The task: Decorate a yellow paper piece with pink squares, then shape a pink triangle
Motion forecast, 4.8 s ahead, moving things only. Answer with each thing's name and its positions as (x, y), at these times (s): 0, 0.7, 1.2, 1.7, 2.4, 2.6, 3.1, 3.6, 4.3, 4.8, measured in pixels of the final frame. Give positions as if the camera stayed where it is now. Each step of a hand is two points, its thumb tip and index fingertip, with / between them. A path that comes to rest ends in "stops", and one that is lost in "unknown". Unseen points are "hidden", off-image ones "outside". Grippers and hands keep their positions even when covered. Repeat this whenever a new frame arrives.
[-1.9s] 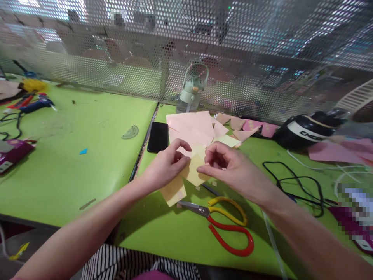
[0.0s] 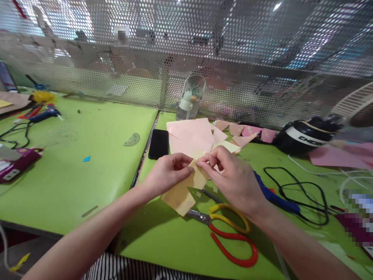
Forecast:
yellow notched paper piece: (185, 185) (184, 181) (181, 182) (178, 183) (181, 179) (181, 180) (181, 179) (177, 176) (168, 165) (168, 161)
left hand: (194, 168)/(194, 166) (196, 164)/(192, 166) (192, 160)/(191, 162) (190, 156)/(189, 158) (194, 159)/(188, 162) (195, 160)/(190, 163) (193, 159)/(190, 162) (191, 161)/(185, 163) (175, 149)/(172, 147) (173, 146)/(170, 145)
right hand: (202, 159)/(214, 167) (199, 159)/(203, 162) (201, 171)/(193, 158) (187, 173)/(188, 155) (199, 169)/(199, 161) (199, 167)/(201, 169) (199, 166)/(201, 168) (215, 167)/(217, 165) (231, 178)/(230, 181) (222, 161)/(219, 162)

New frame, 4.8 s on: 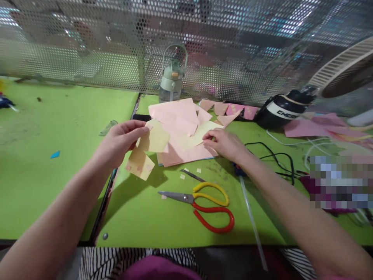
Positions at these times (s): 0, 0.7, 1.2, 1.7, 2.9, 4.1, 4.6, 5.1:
yellow notched paper piece: (147, 146) (154, 156) (157, 159) (157, 159) (160, 158) stops
blue hot glue gun: (239, 170) (245, 167) (248, 154) (206, 165) (205, 168) (206, 168) (206, 169) (237, 158)
left hand: (150, 129)/(149, 129) (162, 139)/(158, 138) (162, 140)/(164, 141) (164, 140)/(168, 140) (162, 139)/(166, 139) (163, 140)/(168, 140) (163, 139)/(167, 140) (160, 139)/(161, 139)
right hand: (206, 140)/(204, 142) (255, 176)/(245, 163) (236, 163)/(235, 156) (200, 168)/(199, 165) (199, 172)/(197, 170) (197, 173)/(197, 173) (198, 172)/(197, 172) (235, 167)/(235, 160)

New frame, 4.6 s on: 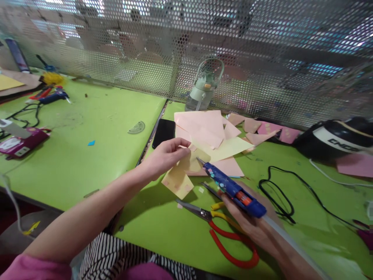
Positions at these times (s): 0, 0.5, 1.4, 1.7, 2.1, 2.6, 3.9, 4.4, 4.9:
blue hot glue gun: (233, 190) (271, 186) (280, 198) (282, 203) stops
small pink paper square: hidden hidden hidden hidden hidden (223, 164) (217, 167) (202, 151) (202, 159)
left hand: (190, 149)/(194, 150) (187, 148)/(188, 148) (188, 148)/(186, 148) (188, 148)/(187, 148) (188, 148)/(188, 149) (187, 147)/(189, 148) (188, 149)/(189, 150) stops
right hand: (223, 191)/(220, 191) (266, 196)/(266, 187) (227, 168)/(225, 172) (221, 167)/(220, 170) (219, 170)/(216, 170) (224, 166)/(222, 166) (214, 166)/(217, 170) (207, 157)/(200, 153) (201, 157)/(203, 159)

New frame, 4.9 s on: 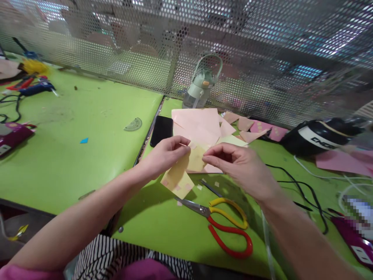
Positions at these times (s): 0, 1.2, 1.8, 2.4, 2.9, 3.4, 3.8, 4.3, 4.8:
yellow notched paper piece: (184, 167) (184, 167) (184, 169) (185, 169) (183, 159) stops
metal tweezers: (212, 189) (212, 189) (212, 189) (212, 189) (212, 189) (208, 185) (208, 185) (209, 185) (224, 165)
small pink paper square: (203, 157) (199, 157) (198, 158) (197, 156) hidden hidden hidden hidden (192, 145)
left hand: (189, 148)/(191, 148) (190, 149)/(192, 149) (191, 150)/(193, 150) (192, 151)/(190, 150) (184, 144)/(183, 139) (185, 143)/(182, 137) (190, 146)/(184, 140) (189, 146)/(184, 141) (191, 144)/(183, 137)
right hand: (203, 156)/(203, 157) (201, 154)/(217, 158) (200, 156)/(213, 161) (226, 176)/(232, 182) (228, 203)/(226, 200) (213, 190)/(219, 195) (216, 191)/(215, 191) (221, 180)/(222, 180) (230, 163)/(228, 169)

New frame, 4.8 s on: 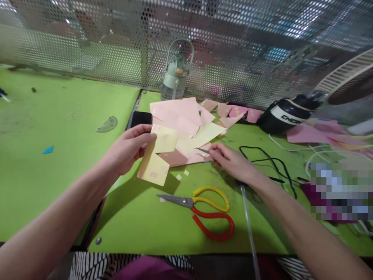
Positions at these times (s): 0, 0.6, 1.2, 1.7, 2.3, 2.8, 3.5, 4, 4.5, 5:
metal tweezers: (205, 152) (212, 155) (214, 158) (208, 157) (204, 156) (203, 156) (201, 156) (204, 158) (198, 161) (207, 167)
right hand: (209, 150)/(209, 156) (214, 153)/(217, 162) (213, 157)/(216, 165) (208, 155)/(209, 163) (204, 156)/(205, 161) (204, 156)/(204, 161) (200, 155)/(202, 160) (204, 158)/(205, 164) (198, 160)/(200, 166) (209, 166)/(210, 174)

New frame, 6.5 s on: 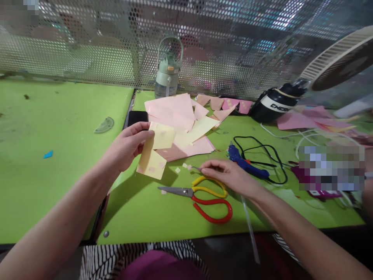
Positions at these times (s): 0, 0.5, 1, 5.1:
yellow notched paper piece: (154, 149) (155, 151) (154, 150) (163, 156)
blue hot glue gun: (242, 163) (242, 163) (242, 163) (220, 168)
small pink paper square: (164, 135) (165, 138) (165, 137) (173, 141)
left hand: (159, 133)/(154, 128) (160, 135)/(156, 130) (161, 134)/(155, 129) (163, 140)/(162, 137)
right hand: (199, 168)/(199, 171) (197, 167)/(198, 170) (194, 158)/(196, 159) (214, 180)/(203, 169)

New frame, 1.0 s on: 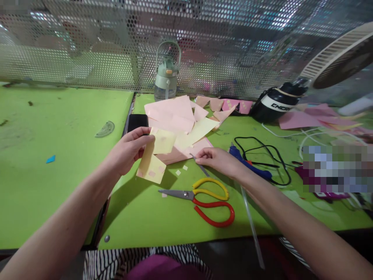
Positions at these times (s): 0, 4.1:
yellow notched paper piece: (154, 153) (162, 158)
blue hot glue gun: (245, 163) (220, 170)
small pink paper square: (164, 140) (172, 143)
left hand: (160, 137)/(154, 132) (162, 142)/(162, 139)
right hand: (194, 160)/(197, 161) (214, 183)/(204, 171)

